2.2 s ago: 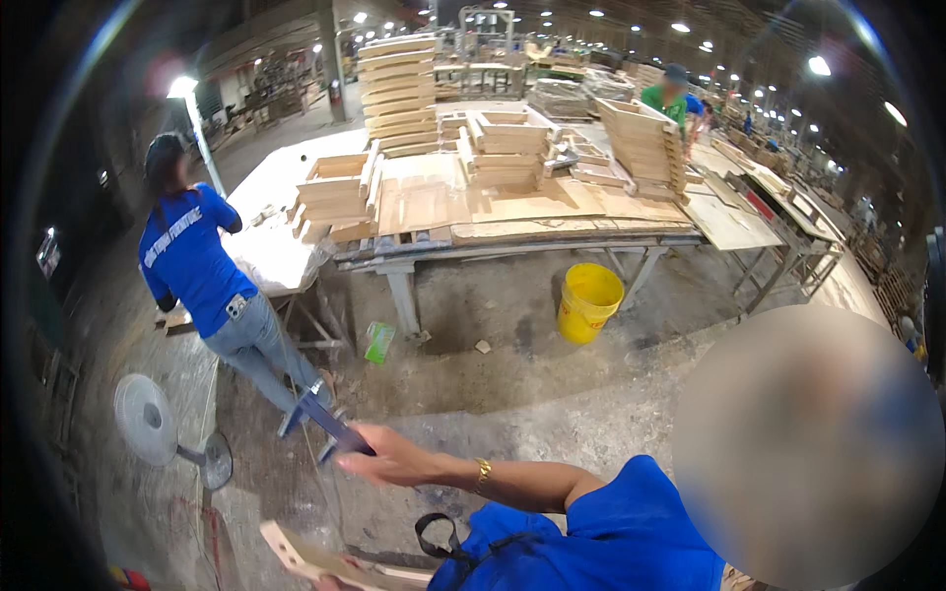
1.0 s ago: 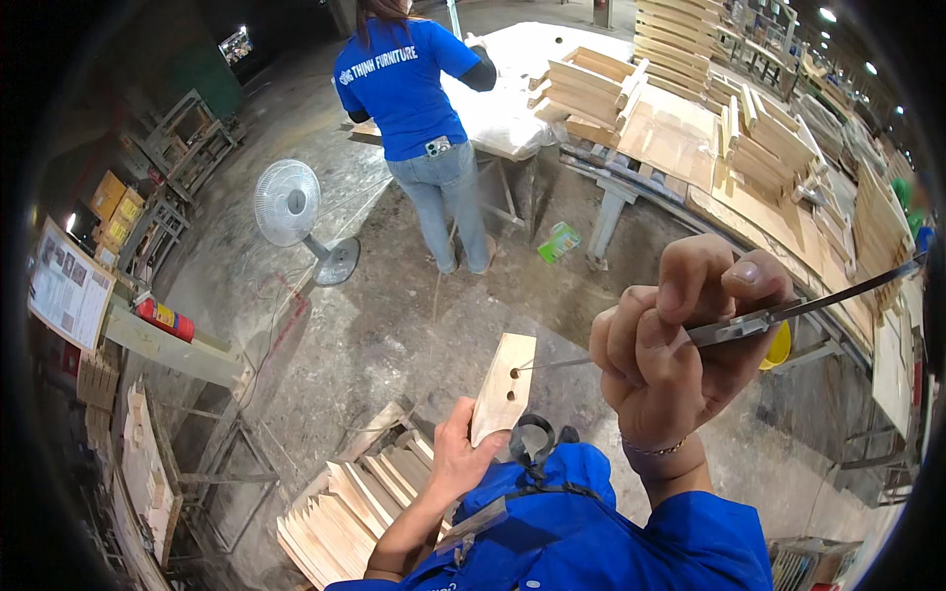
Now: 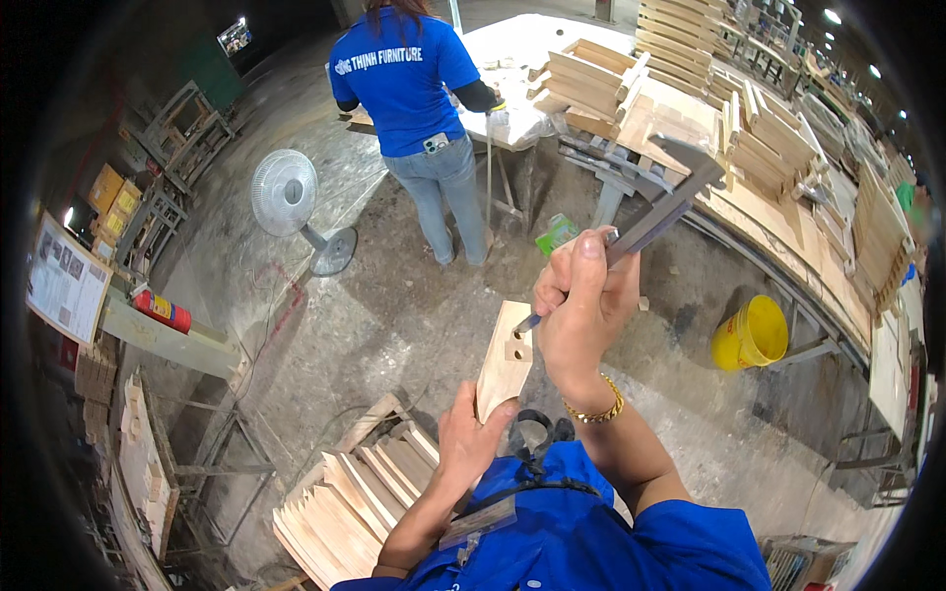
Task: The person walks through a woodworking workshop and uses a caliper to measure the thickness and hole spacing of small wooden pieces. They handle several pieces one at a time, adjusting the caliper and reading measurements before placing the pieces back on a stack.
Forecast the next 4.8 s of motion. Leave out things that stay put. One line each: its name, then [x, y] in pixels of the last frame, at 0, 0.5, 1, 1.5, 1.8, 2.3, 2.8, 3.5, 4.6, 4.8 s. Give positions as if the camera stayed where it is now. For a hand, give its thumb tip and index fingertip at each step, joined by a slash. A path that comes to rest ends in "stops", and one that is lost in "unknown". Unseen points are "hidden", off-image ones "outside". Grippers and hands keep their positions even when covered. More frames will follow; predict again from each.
metal vernier caliper: [633, 236] [589, 235] [570, 229] [573, 231] [646, 248] [679, 310] [635, 340] [561, 394] [566, 238] [574, 229]
angled wooden piece with two holes: [497, 392] [485, 387] [475, 395] [476, 393] [482, 390] [471, 403] [462, 393] [463, 383] [468, 368] [471, 367]
left hand: [513, 402]/[488, 397] [495, 393]/[480, 393] [483, 386]/[477, 387] [484, 389]/[475, 391] [490, 396]/[477, 393] [484, 411]/[468, 392] [472, 399]/[462, 387] [484, 396]/[458, 381] [481, 371]/[461, 369] [483, 372]/[464, 370]
right hand: [587, 236]/[581, 242] [556, 225]/[539, 273] [534, 223]/[521, 270] [537, 225]/[525, 276] [602, 247]/[585, 292] [701, 322]/[638, 230] [565, 336]/[598, 323] [476, 377]/[515, 367] [523, 239]/[512, 253] [536, 230]/[512, 263]

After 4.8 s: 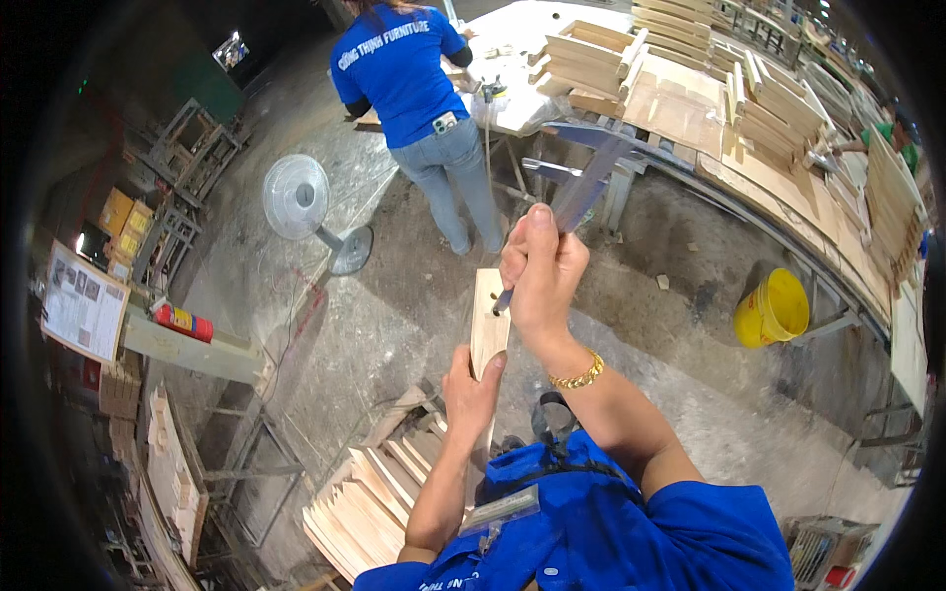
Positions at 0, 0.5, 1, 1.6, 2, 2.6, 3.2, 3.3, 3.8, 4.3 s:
metal vernier caliper: [576, 202] [550, 208] [571, 215] [577, 291] [542, 289] [504, 263] [520, 254] [521, 250] [531, 247] [538, 242]
angled wooden piece with two holes: [488, 352] [483, 363] [482, 370] [486, 371] [474, 380] [482, 413] [477, 399] stops
left hand: [500, 356]/[482, 356] [491, 357]/[481, 360] [493, 361]/[479, 360] [499, 368]/[480, 363] [483, 373]/[471, 366] [482, 359]/[478, 351] stops
right hand: [537, 206]/[517, 242] [511, 212]/[504, 248] [523, 221]/[517, 225] [511, 303]/[530, 277] [491, 301]/[508, 272] [474, 278]/[486, 268] [485, 261]/[491, 281] [485, 257]/[490, 278] [493, 255]/[488, 271] [500, 252]/[496, 277]

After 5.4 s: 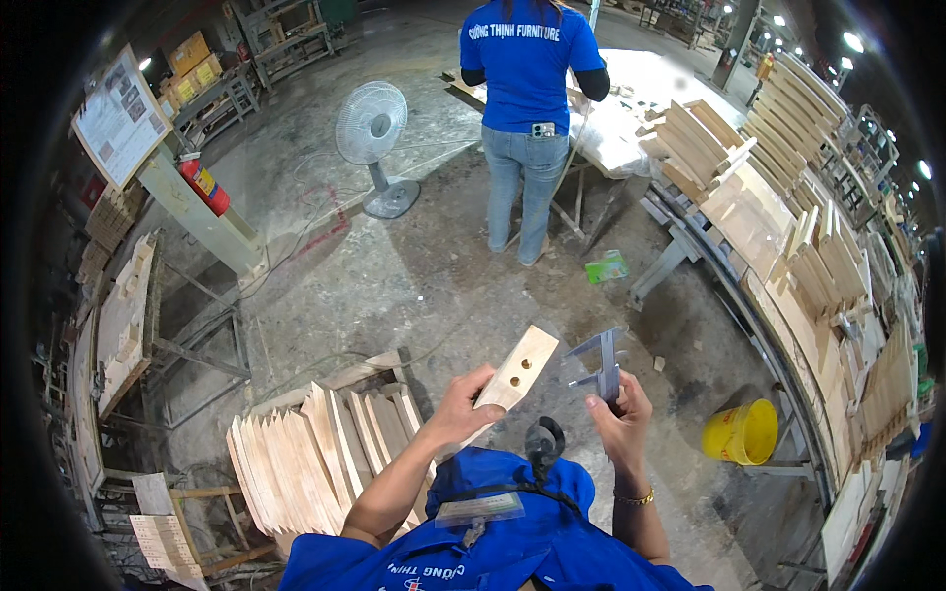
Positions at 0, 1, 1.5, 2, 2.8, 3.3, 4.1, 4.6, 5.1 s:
metal vernier caliper: [609, 384] [575, 386] [581, 389] [583, 385] [581, 386] [581, 388] [551, 378] [538, 393] [594, 402]
angled wooden piece with two holes: [500, 392] [486, 415] [489, 416] [490, 414] [489, 417] [491, 418] [437, 352] [481, 307] [505, 312]
left hand: [503, 411]/[505, 382] [491, 440]/[485, 400] [499, 446]/[492, 402] [498, 444]/[495, 399] [495, 450]/[488, 401] [497, 453]/[492, 402] [455, 381]/[455, 359] [479, 309]/[504, 283] [503, 342]/[507, 328]
right hand: [588, 400]/[603, 369] [571, 420]/[580, 366] [576, 420]/[583, 370] [578, 415]/[585, 367] [580, 415]/[585, 369] [581, 419]/[585, 373] [528, 415]/[536, 383] [538, 408]/[559, 376] [568, 418]/[578, 381]

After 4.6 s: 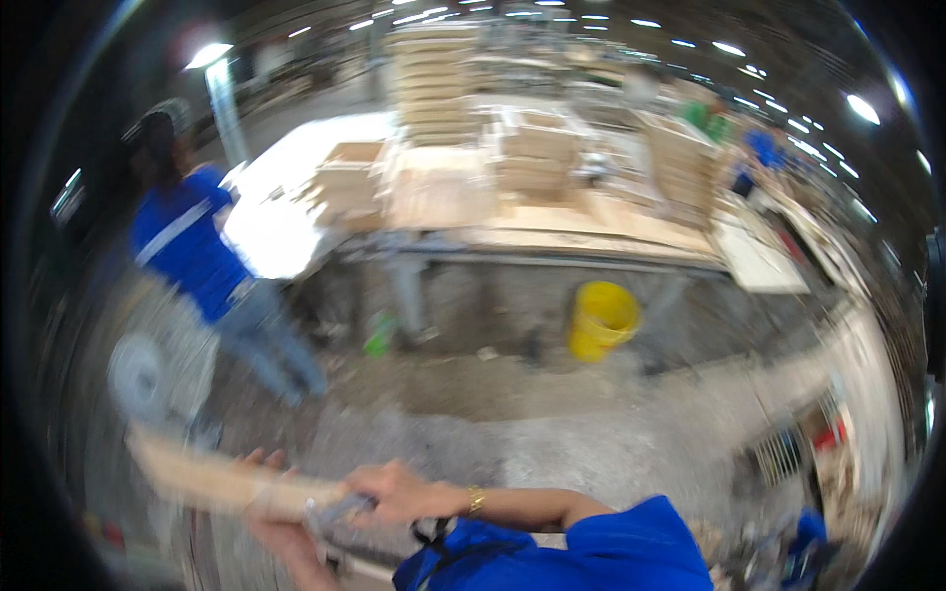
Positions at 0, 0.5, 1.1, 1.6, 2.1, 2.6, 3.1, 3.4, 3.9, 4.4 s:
metal vernier caliper: [343, 510] [382, 479] [320, 511] [442, 491] [413, 520] [496, 512] [501, 498] [470, 446] [590, 383] [534, 455]
angled wooden piece with two holes: [259, 491] [275, 479] [262, 561] outside outside hidden hidden hidden hidden hidden
angled wooden piece with two holes: hidden hidden outside outside outside outside [307, 545] [285, 501] [387, 517] [398, 522]
left hand: [249, 498]/[251, 465] [283, 504]/[282, 490] [259, 563]/[256, 561] outside outside outside [340, 563]/[341, 560] [287, 522]/[290, 509] [411, 532]/[377, 489] [418, 534]/[376, 495]
right hand: [355, 518]/[344, 486] [380, 505]/[361, 476] [333, 528]/[323, 519] [435, 498]/[438, 492] [422, 528]/[417, 516] [506, 519]/[510, 510] [504, 509]/[511, 497] [471, 459]/[478, 462] [580, 398]/[584, 358] [477, 472]/[523, 416]

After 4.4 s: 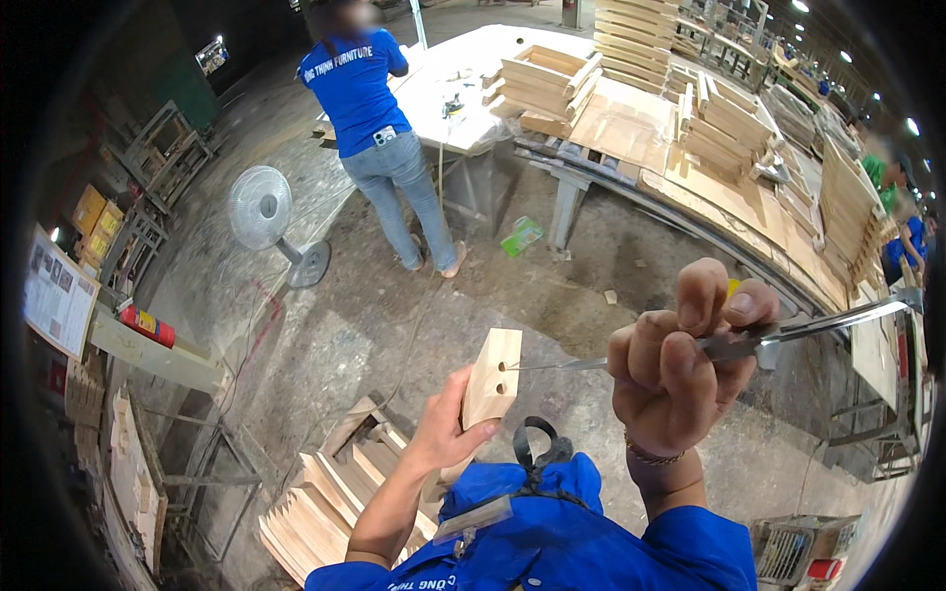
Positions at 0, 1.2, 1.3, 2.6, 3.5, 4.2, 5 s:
metal vernier caliper: [739, 346] [646, 288] [640, 290] [593, 256] [723, 351] [691, 389] [647, 349]
left hand: [497, 423]/[479, 364] [502, 422]/[478, 372] [502, 421]/[480, 372] [485, 406]/[476, 371] [488, 436]/[477, 380] [493, 429]/[474, 372] [495, 419]/[476, 366]
right hand: [673, 344]/[744, 298] [599, 295]/[581, 293] [602, 293]/[578, 297] [554, 262]/[530, 318] [714, 361]/[726, 263] [611, 378]/[697, 323] [562, 335]/[619, 298]

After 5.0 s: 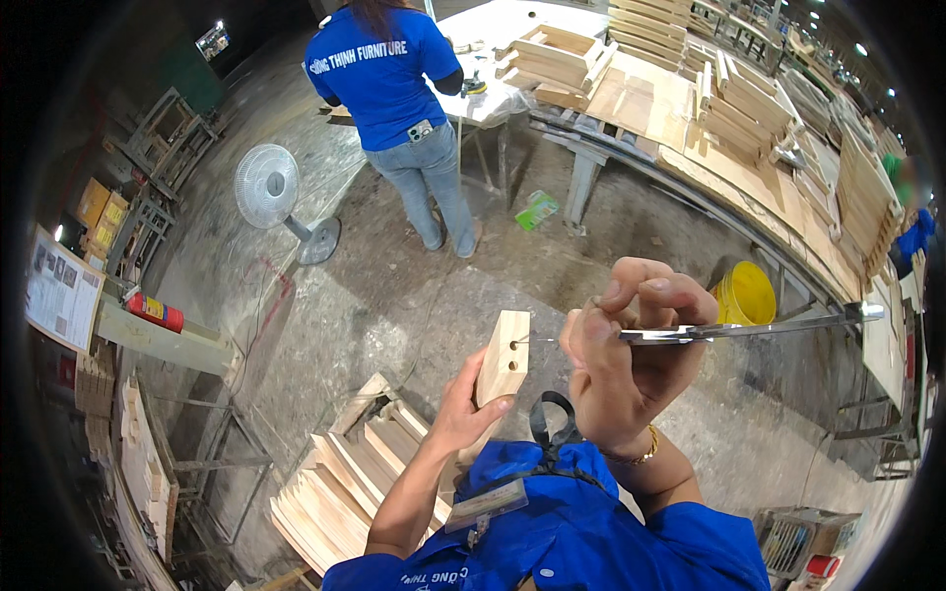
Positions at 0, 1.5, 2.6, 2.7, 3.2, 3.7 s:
metal vernier caliper: [680, 335] [658, 329] [644, 383] [639, 353] [626, 282] [603, 264]
left hand: [511, 400]/[492, 344] [509, 400]/[491, 344] [512, 400]/[490, 347] [515, 399]/[492, 345] [513, 385]/[498, 335] [500, 382]/[489, 337]
right hand: [591, 318]/[653, 281] [616, 318]/[578, 346] [584, 367]/[559, 377] [596, 342]/[559, 356] [576, 283]/[553, 318] [553, 267]/[543, 314]

